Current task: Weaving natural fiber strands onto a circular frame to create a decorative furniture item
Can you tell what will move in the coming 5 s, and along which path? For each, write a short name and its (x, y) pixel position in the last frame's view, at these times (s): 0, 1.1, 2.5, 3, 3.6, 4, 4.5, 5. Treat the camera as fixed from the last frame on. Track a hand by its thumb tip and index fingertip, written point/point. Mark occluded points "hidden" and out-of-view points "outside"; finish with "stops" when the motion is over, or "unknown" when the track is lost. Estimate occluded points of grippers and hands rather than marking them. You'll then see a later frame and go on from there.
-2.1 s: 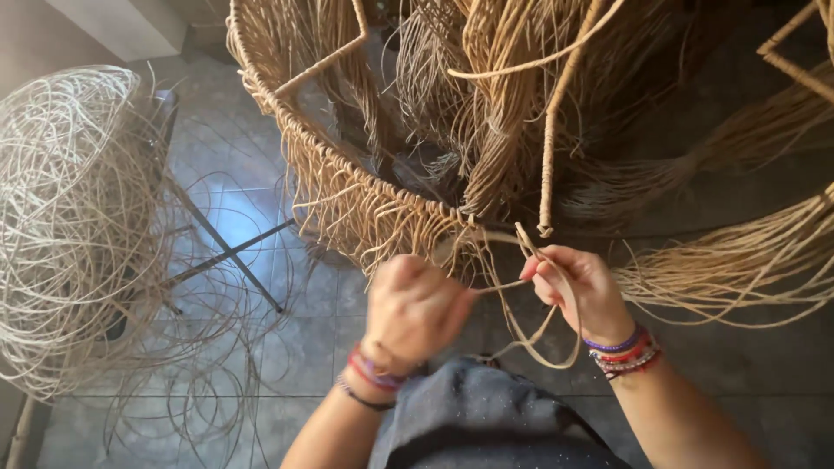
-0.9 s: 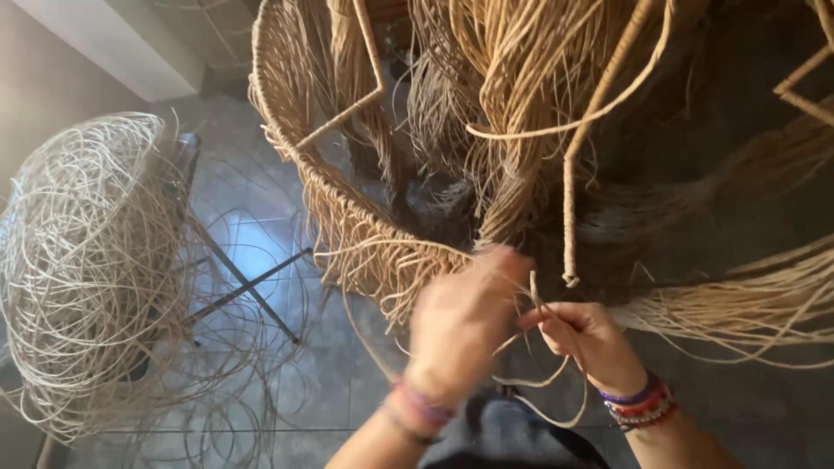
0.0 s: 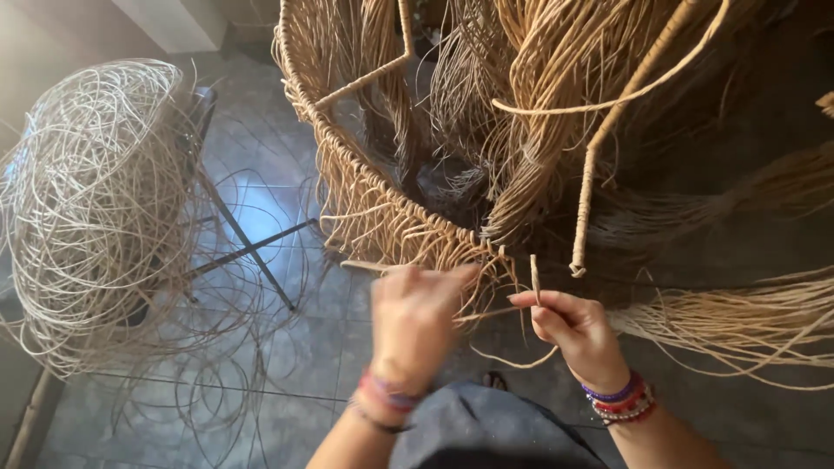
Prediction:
tan fiber strand: (493, 314) (470, 152) (427, 318) (504, 350) (464, 281) hidden hidden hidden
left hand: (467, 292)/(478, 269) (483, 175)/(484, 228) (490, 300)/(481, 337) (490, 304)/(474, 329) (461, 327)/(445, 335) (234, 286)/(243, 295) (64, 276)/(68, 261) (37, 192)/(30, 177)
right hand: (534, 310)/(516, 299) (543, 315)/(546, 309) (534, 350)/(544, 344) (538, 269)/(541, 262) (508, 295)/(507, 258) (286, 343)/(256, 325) (110, 288)/(86, 260) (124, 184)/(100, 161)

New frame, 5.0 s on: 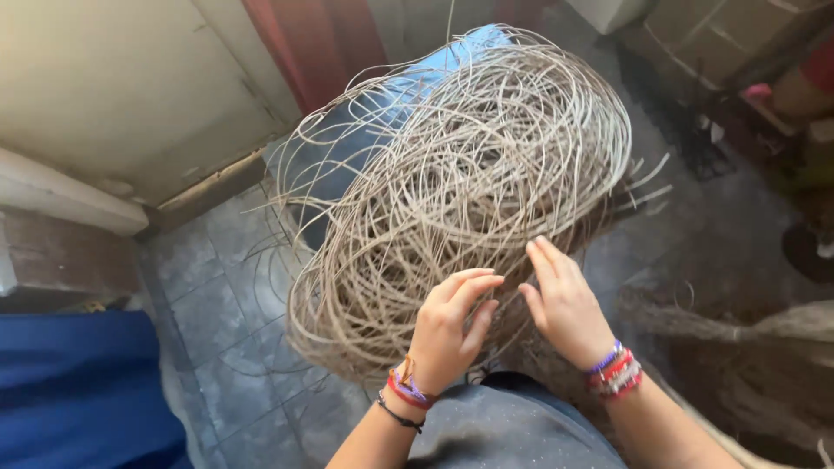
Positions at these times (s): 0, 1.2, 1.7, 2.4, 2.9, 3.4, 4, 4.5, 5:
tan fiber strand: hidden (526, 325) (523, 333) (560, 286) (586, 242) (600, 256) (583, 276) (591, 269) (598, 303)
left hand: (490, 305)/(500, 284) (521, 363)/(520, 384) (529, 369)/(534, 388) (557, 270)/(565, 269) (601, 364)/(590, 362) (589, 317)/(580, 332) (555, 234)/(568, 246) (574, 251)/(589, 268) (585, 272)/(590, 309)
right hand: (522, 290)/(528, 248) (533, 272)/(528, 283) (565, 354)/(553, 360) (600, 300)/(583, 304) (598, 258)/(584, 268) (611, 253)/(588, 254) (614, 286)/(590, 290) (615, 285)/(594, 294) (615, 313)/(596, 324)

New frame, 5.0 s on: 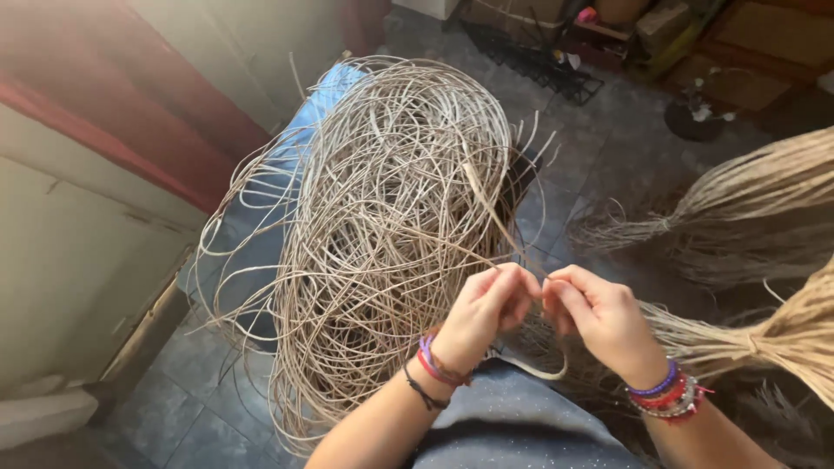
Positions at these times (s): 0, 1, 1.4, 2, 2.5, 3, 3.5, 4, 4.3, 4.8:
tan fiber strand: (538, 284) (629, 391) outside outside outside outside outside outside outside outside
left hand: (513, 265)/(533, 294) (659, 443)/(697, 468) outside outside outside outside outside outside outside outside
right hand: (557, 284)/(547, 300) (630, 446)/(611, 455) outside outside outside outside outside outside outside outside

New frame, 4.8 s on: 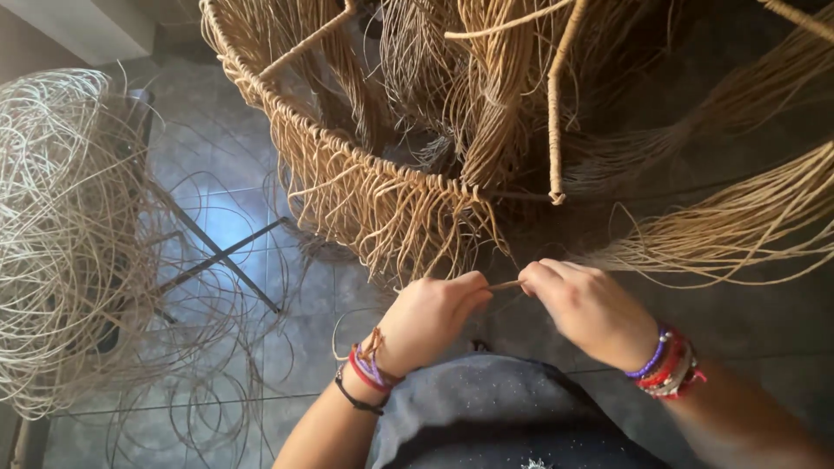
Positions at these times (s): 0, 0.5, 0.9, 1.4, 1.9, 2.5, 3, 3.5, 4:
tan fiber strand: (504, 285) (515, 265) (494, 174) (497, 202) (531, 226) (524, 212) (512, 262) (517, 249) (497, 258)
left hand: (487, 296)/(479, 304) (469, 295)/(475, 284) (525, 235)/(495, 177) (525, 238)/(511, 213) (543, 283)/(540, 280) (477, 219)/(478, 193) (521, 292)/(491, 278) (506, 221)/(522, 189) (462, 222)/(472, 200)
right hand: (534, 290)/(534, 298) (578, 241)/(560, 237) (513, 184)/(513, 185) (514, 202)/(515, 187) (545, 273)/(537, 270) (536, 236)/(539, 230) (538, 240)/(528, 236) (530, 243)/(517, 242) (527, 249)/(510, 252)

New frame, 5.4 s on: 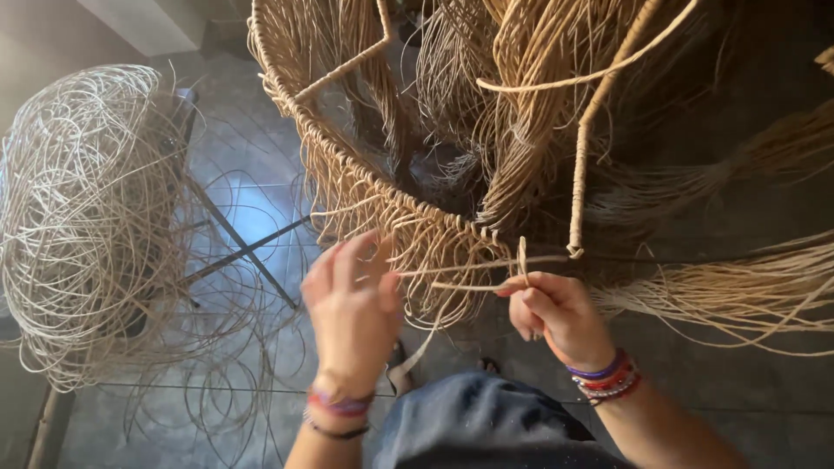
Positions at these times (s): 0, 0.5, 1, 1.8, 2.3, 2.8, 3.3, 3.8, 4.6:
tan fiber strand: (469, 276) (527, 263) (422, 184) (518, 261) (441, 277) (421, 336) hidden hidden hidden
left hand: (400, 270)/(399, 257) (509, 311)/(523, 269) (471, 170)/(478, 225) (485, 275)/(508, 286) (459, 286)/(468, 330) (480, 298)/(481, 300) (297, 311)/(323, 306) (58, 303)/(76, 295) (68, 200)/(52, 181)
right hand: (523, 293)/(503, 284) (527, 295)/(506, 287) (541, 292)/(535, 285) (524, 312)/(509, 297) (537, 257)/(536, 246) (499, 253)/(546, 266) (340, 334)/(321, 308) (102, 334)/(84, 308) (116, 190)/(90, 189)

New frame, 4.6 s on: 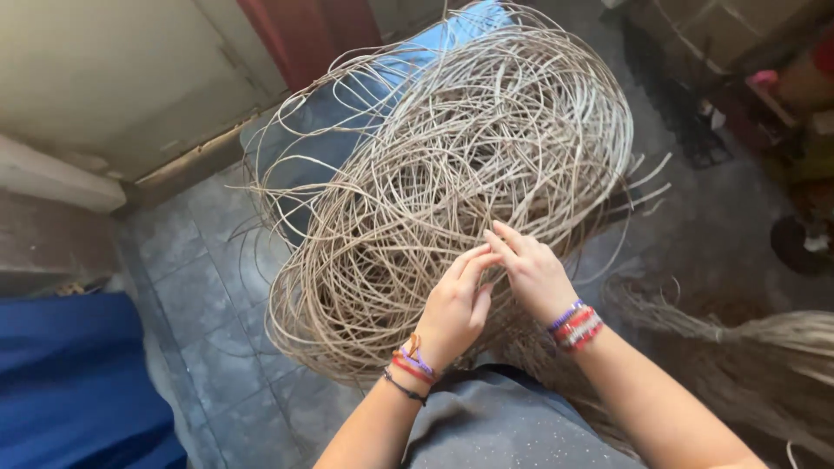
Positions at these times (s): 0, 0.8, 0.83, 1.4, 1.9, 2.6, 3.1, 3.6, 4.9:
tan fiber strand: hidden (692, 248) (697, 251) (515, 324) (558, 376) (571, 350) (588, 284) (579, 328) outside
left hand: (487, 287)/(500, 258) (524, 244)/(541, 238) (528, 251)/(542, 245) (547, 303)/(556, 328) (554, 319)/(580, 282) (526, 241)/(541, 282) (574, 256)/(586, 292) (575, 303)/(610, 307) outside
right hand: (505, 260)/(489, 235) (541, 340)/(545, 335) (541, 345)/(544, 340) (566, 366)/(562, 349) (561, 400)/(550, 423) (593, 375)/(566, 381) (574, 319)/(562, 335) (574, 355)/(540, 363) outside

